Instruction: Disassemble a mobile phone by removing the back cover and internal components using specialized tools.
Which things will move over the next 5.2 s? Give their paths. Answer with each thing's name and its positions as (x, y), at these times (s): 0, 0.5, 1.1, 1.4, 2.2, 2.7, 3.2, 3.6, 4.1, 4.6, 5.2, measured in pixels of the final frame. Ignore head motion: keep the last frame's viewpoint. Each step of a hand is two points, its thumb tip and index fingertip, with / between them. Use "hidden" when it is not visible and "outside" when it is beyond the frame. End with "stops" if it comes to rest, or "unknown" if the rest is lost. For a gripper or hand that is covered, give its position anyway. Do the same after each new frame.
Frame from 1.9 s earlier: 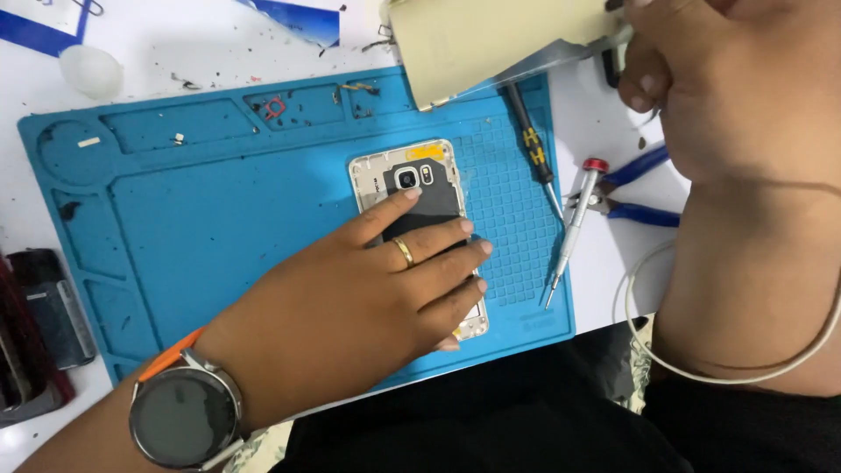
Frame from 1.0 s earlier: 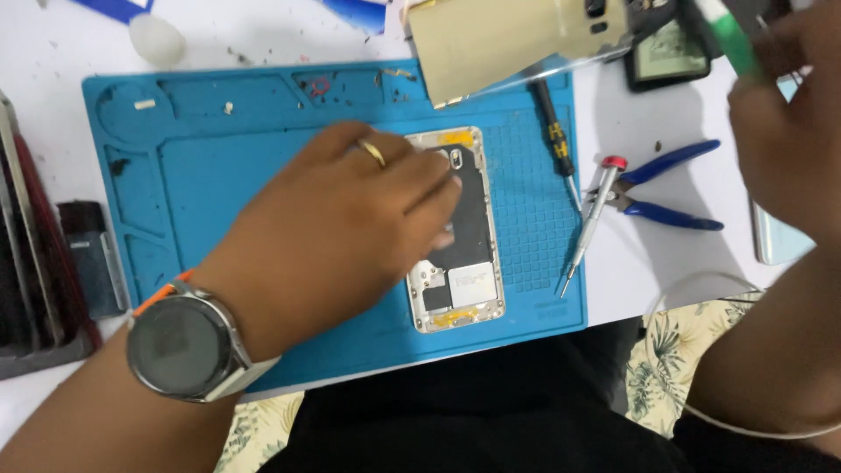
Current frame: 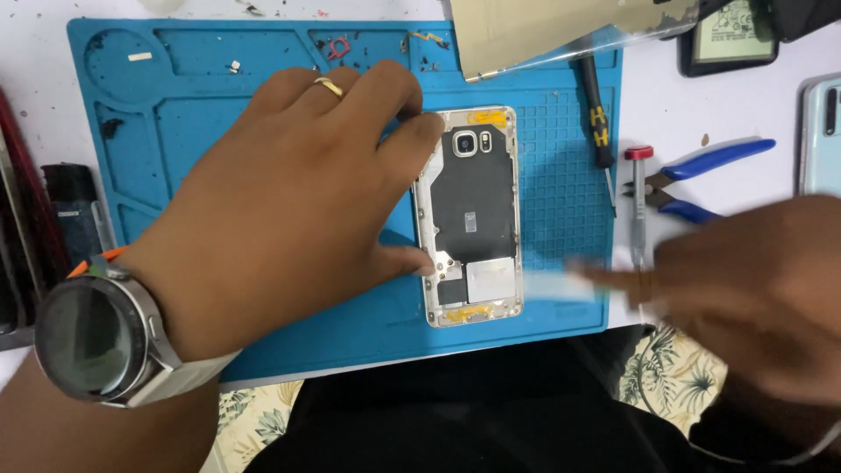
white and green toothbrush: (578, 285) (525, 328) (506, 206) (520, 138) (574, 196) (541, 214) (555, 253) (566, 341) (605, 208) (607, 314) (735, 150)
left hand: (417, 275)/(420, 135) (400, 281)/(397, 139) (427, 295)/(399, 94) (438, 284)/(399, 85) (430, 276)/(432, 103) (425, 290)/(430, 105) (456, 294)/(435, 97) (432, 259)/(433, 102) (432, 264)/(423, 119) (433, 259)/(432, 139) (435, 252)/(429, 127)
right hand: (640, 289)/(581, 244) (603, 312)/(512, 267) (560, 228)/(501, 182) (576, 196)/(529, 139) (616, 240)/(569, 182) (589, 253)/(541, 204) (611, 279)/(550, 228) (614, 346)/(550, 324) (637, 239)/(601, 190) (674, 269)/(617, 233) (742, 181)/(737, 126)

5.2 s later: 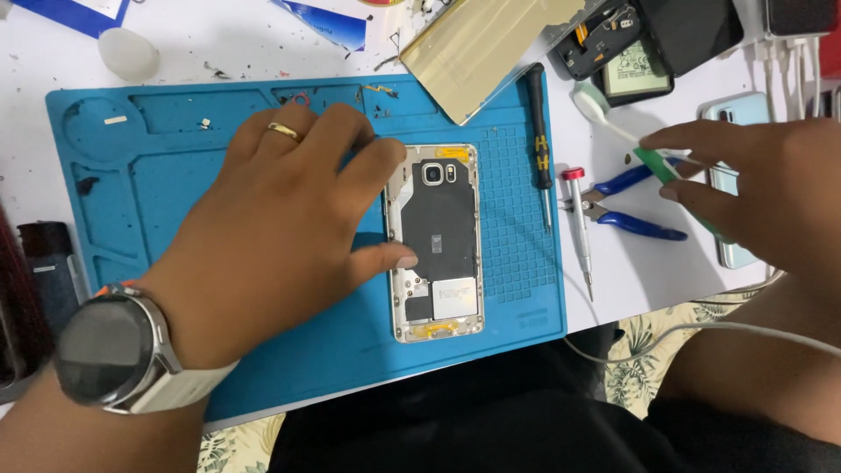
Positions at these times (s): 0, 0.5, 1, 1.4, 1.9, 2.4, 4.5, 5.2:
gold phone back cover: (486, 50) (527, 54) (558, 57) (447, 247) (429, 243) (431, 243) outside outside
black phone screen assembly: hidden hidden hidden hidden hidden hidden outside (579, 18)
flat metal pry tool: hidden hidden hidden (528, 123) (478, 166) (479, 164) hidden hidden
left hand: (404, 269)/(388, 158) (403, 268)/(378, 161) (372, 169)/(355, 164) (331, 117)/(335, 46) (407, 229)/(394, 146) (422, 285)/(397, 135) outside (391, 246)/(374, 190)

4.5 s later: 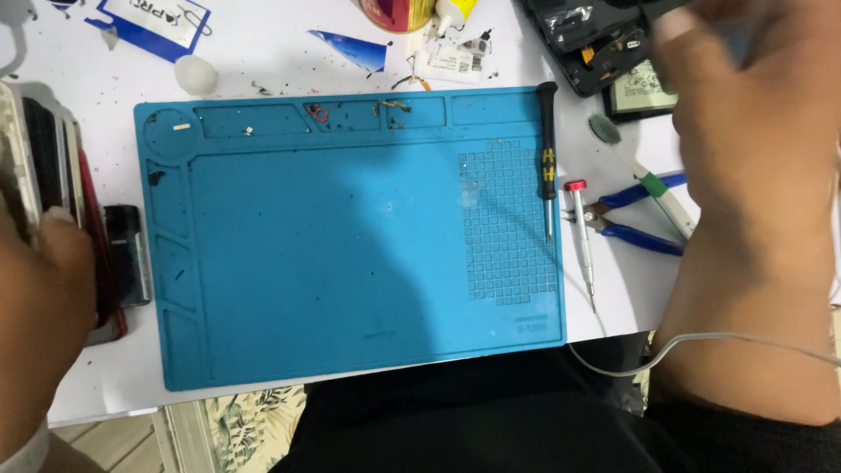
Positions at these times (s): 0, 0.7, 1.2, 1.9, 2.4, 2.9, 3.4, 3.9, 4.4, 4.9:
gold phone back cover: (13, 164) (8, 209) stops
yellow glue tube: (455, 11) (455, 11) (455, 11) (455, 11) (455, 11) (455, 11) (455, 11) (455, 11) (455, 11) (535, 40)
black phone screen assembly: (578, 20) (572, 36) (561, 46) (547, 58) (632, 57) (696, 52) (481, 150) (400, 202) (400, 211) (422, 204)
black phone rear housing: (607, 55) hidden hidden (568, 80) (644, 83) (719, 168) (506, 235) (421, 206) (416, 260) (416, 260)
flat metal pry tool: hidden hidden hidden hidden hidden (762, 46) (540, 147) (444, 219) (464, 175) (484, 130)
left hand: (49, 214)/(49, 260) (374, 228)/(358, 178) (404, 195)/(377, 208) (405, 205)/(378, 216) (398, 191)/(376, 202) (399, 194)/(383, 197) (372, 145)/(385, 168) (286, 71)/(227, 13) (385, 239)/(366, 131) (373, 214)/(379, 136)
right hand: (672, 30)/(689, 24) (569, 64)/outside unknown

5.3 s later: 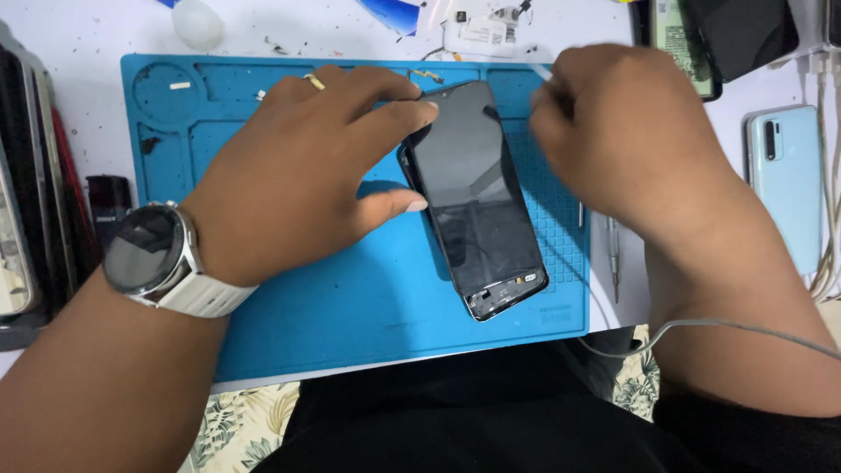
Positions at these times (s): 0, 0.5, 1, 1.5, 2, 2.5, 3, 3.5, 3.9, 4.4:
black phone screen assembly: (473, 187) (459, 170) (530, 104) (461, 117) (394, 106) (369, 103) (357, 96) (354, 85) (356, 88) (388, 108)
black phone rear housing: (489, 252) (489, 252) (489, 252) (489, 252) (489, 252) (489, 252) (489, 252) (489, 252) (475, 194) (516, 127)
silver phone battery: hidden hidden (486, 222) (486, 222) (486, 222) (486, 226) (559, 115) (548, 80) stops
blue-green phone motherboard: hidden hidden hidden hidden hidden hidden (450, 157) (450, 157) (450, 157) (502, 107)
orange flex cable: hidden hidden hidden hidden hidden hidden (471, 232) (471, 232) (491, 200) (517, 157)
flat metal pry tool: (547, 76) (473, 175) (491, 123) (510, 70) (530, 13) (498, 69) (491, 54) (491, 54) (491, 54) hidden
left hand: (410, 208)/(427, 112) (401, 145)/(386, 126) (364, 118)/(355, 66) (418, 158)/(413, 97) (369, 139)/(337, 67) (292, 107)/(317, 60) (289, 105)/(306, 56) (308, 103)/(301, 51) (302, 100)/(306, 53) (384, 146)/(342, 65)
right hand: (548, 95)/(584, 123) (418, 240)/(477, 93) (534, 142)/(483, 57) (525, 93)/(454, 80) (538, 81)/(525, 24) (487, 250)/(482, 159) (570, 94)/(559, 71) (482, 145)/(512, 41) (447, 287)/(452, 199) (490, 189)/(476, 73)

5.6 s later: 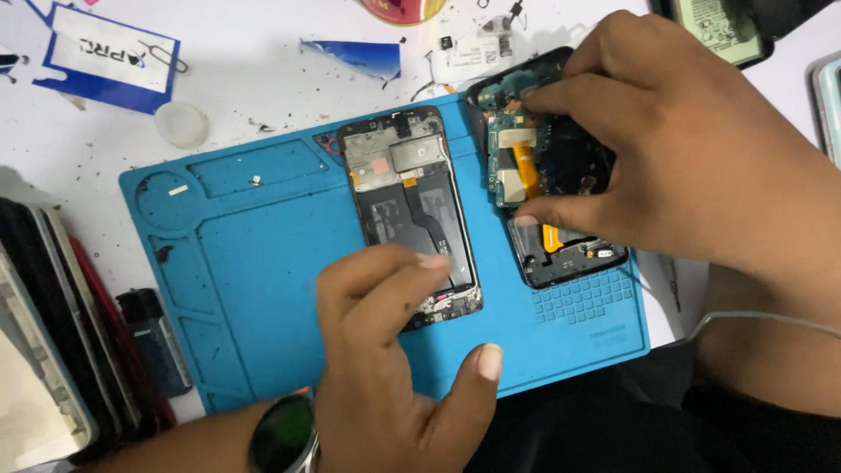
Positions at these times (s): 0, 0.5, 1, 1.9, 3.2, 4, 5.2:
blue-green phone motherboard: (515, 155) (522, 166) (543, 180) (448, 242) (469, 241) (468, 262) (449, 243)
orange flex cable: (536, 194) (556, 189) (529, 188) (465, 187) stops
small camera module: hidden hidden hidden hidden (546, 200) (549, 215) (519, 265)
left hand: (486, 342)/(436, 260) (469, 312)/(457, 246) (474, 292)/(448, 208) (420, 274)/(400, 220) (459, 279)/(450, 242) (448, 287)/(458, 234) (475, 299)/(443, 210)
right hand: (539, 220)/(534, 95) (542, 184)/(568, 124) (566, 147)/(562, 119) (550, 125)/(556, 83) (551, 199)/(549, 193) (555, 238)/(547, 208) (559, 282)/(527, 269)

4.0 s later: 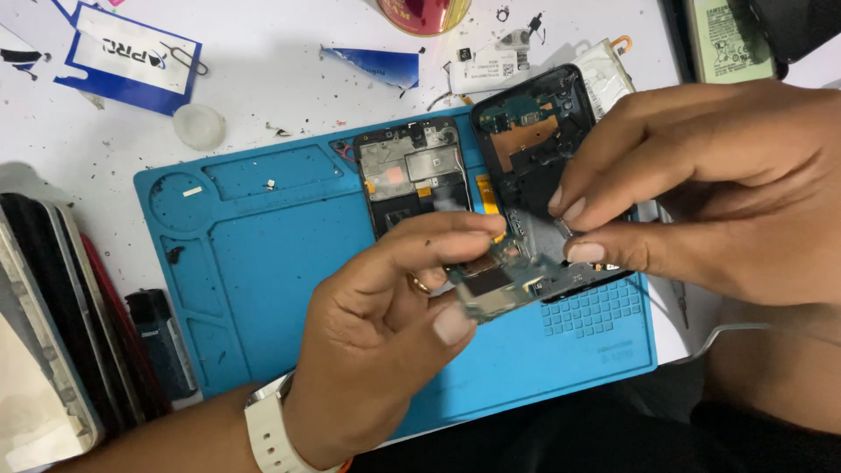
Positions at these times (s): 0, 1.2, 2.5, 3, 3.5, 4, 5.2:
blue-green phone motherboard: (499, 279) (478, 261) (465, 251) (456, 252) (461, 257) (473, 255) (450, 237)
small camera module: (568, 230) (537, 279) (507, 263) (506, 279) hidden hidden (487, 277)
left hand: (469, 300)/(479, 247) (491, 311)/(461, 221) (473, 292)/(434, 197) (484, 300)/(432, 197) (484, 305)/(382, 178) (481, 292)/(477, 265) (469, 286)/(430, 220)
right hand: (573, 253)/(567, 223) (576, 297)/(545, 283) (535, 299)/(525, 263) (543, 290)/(518, 247) (517, 288)/(487, 225) (515, 288)/(508, 244) (673, 70)/(670, 56)

